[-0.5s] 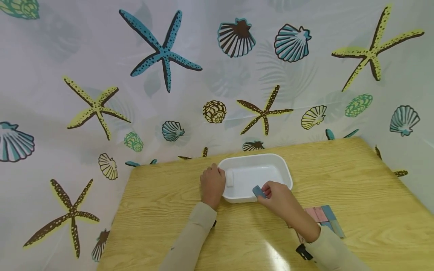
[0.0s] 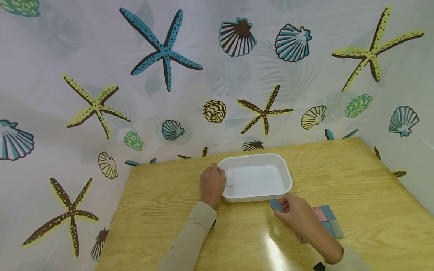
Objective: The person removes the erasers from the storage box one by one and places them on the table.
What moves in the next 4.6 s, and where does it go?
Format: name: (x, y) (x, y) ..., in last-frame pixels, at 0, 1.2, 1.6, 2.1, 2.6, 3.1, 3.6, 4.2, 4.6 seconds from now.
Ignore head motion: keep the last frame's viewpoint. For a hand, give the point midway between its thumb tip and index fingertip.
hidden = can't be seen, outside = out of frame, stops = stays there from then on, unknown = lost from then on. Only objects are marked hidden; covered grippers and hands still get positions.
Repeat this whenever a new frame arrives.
blue eraser: (277, 205) (293, 234) (293, 234) (293, 233) (293, 237) stops
right hand: (275, 205) (290, 232) (292, 233) (292, 231) (294, 228) (292, 213) (270, 194) (247, 184) (239, 183)

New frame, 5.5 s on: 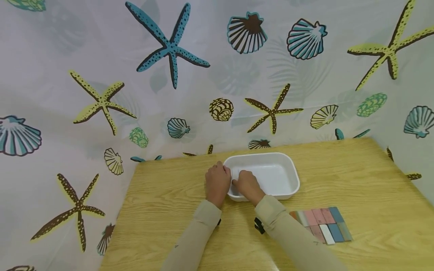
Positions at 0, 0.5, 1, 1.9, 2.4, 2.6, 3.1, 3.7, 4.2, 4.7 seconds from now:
white eraser: (235, 175) (235, 175) (235, 176) (252, 179) (275, 187) (288, 192) (317, 200) (349, 216) (348, 223) (348, 223)
right hand: (236, 179) (234, 180) (237, 181) (256, 185) (278, 192) (290, 197) (318, 204) (348, 220) (347, 226) (348, 226)

